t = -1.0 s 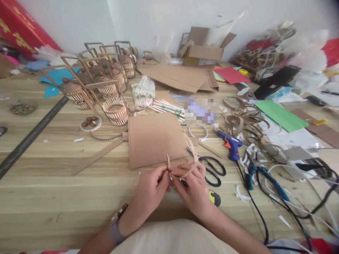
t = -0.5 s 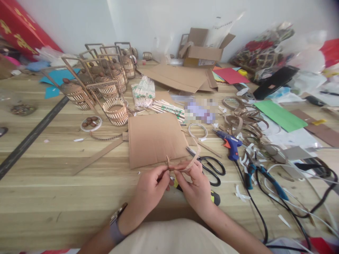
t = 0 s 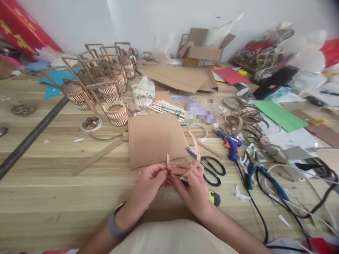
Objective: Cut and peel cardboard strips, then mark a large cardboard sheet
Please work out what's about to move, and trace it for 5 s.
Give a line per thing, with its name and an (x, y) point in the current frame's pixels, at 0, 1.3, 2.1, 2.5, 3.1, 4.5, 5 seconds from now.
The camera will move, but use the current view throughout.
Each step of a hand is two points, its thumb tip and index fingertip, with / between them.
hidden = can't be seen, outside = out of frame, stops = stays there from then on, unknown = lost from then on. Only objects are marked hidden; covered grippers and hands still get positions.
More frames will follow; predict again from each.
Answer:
thin corrugated cardboard strip: (196, 161) (190, 162) (197, 161) (202, 160) (199, 159) (114, 144) (102, 146)
thin peeled paper layer: hidden hidden hidden hidden hidden (205, 144) (194, 142)
left hand: (171, 171)/(174, 176) (170, 169)/(176, 170) (171, 169)/(176, 169) (172, 171)/(177, 173) (172, 172)/(177, 174) (99, 156)/(101, 161) (162, 208)/(175, 210)
right hand: (175, 172)/(172, 174) (174, 170)/(172, 171) (177, 170)/(175, 173) (183, 168)/(180, 169) (180, 168)/(177, 170) (202, 149)/(199, 149) unknown

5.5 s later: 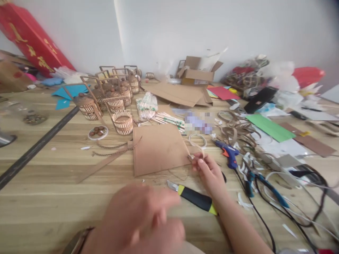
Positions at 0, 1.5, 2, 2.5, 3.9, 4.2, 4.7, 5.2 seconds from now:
thin peeled paper layer: (185, 147) (182, 178) stops
large cardboard sheet: (159, 148) (161, 146) (162, 147) (156, 148) (170, 150) stops
wide straight cardboard strip: hidden hidden hidden hidden (195, 137) (177, 139) (157, 155) (162, 158)
long narrow cardboard strip: (103, 164) (103, 164) (103, 164) (103, 164) (103, 164) (105, 164) (109, 150) (104, 156)
black and yellow utility knife: (195, 198) (197, 198) (203, 202) stops
right hand: (198, 157)/(194, 157) (207, 206)/(196, 193) (192, 152)/(188, 145) (194, 148)/(193, 148) (212, 160)/(213, 164) (206, 155)/(205, 159) (193, 155)/(187, 156) (191, 161)/(187, 157)

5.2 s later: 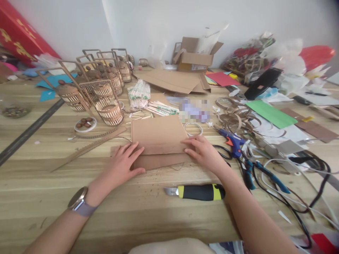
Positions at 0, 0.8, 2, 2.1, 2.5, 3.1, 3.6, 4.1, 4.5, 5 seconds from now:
wide straight cardboard strip: (155, 149) (155, 150) (157, 155) stops
left hand: (144, 168)/(143, 149) (144, 169)/(142, 148) (134, 166)/(139, 158) (135, 167)/(141, 161) (136, 168)/(142, 163) (133, 164)/(141, 162) stops
right hand: (185, 150)/(181, 147) (192, 166)/(189, 169) (189, 158)/(184, 151) (192, 157)/(188, 152) (196, 158)/(192, 154) (196, 155)/(189, 152) (198, 155)/(190, 151) stops

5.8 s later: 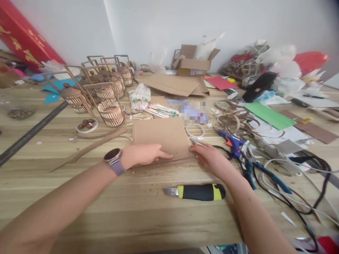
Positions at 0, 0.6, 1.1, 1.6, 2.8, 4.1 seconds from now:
left hand: (158, 157)/(173, 158) (161, 157)/(180, 156) unknown
right hand: (199, 155)/(189, 152) (217, 143)/(216, 145) (252, 124)/(259, 118) (201, 147)/(192, 147) (192, 147)/(189, 147) (178, 125)/(181, 124)

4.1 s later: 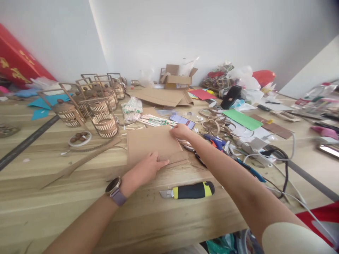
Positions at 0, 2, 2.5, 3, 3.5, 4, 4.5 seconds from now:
wide straight cardboard strip: (153, 165) (144, 172) (156, 168) stops
black scissors: (197, 156) (197, 156) (197, 156) (196, 151) (200, 148) stops
black and clear pen: hidden hidden hidden (207, 158) (239, 170) (212, 165) (194, 162)
left hand: (159, 165)/(170, 162) (163, 171)/(171, 162) (172, 176)/(173, 162) (171, 175)/(172, 163) (171, 175)/(172, 162) (170, 174)/(172, 163) (161, 175)/(164, 172)

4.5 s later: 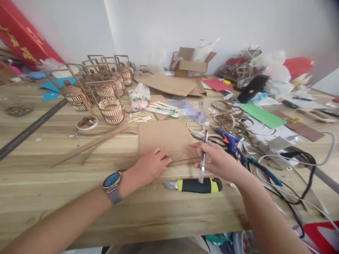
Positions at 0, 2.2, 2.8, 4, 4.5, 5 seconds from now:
black and clear pen: (203, 157) hidden (203, 157) (209, 158) (209, 158) (212, 157)
left hand: (166, 166)/(169, 163) (161, 162)/(167, 159) (143, 161)/(150, 160) (138, 161)/(146, 161) unknown

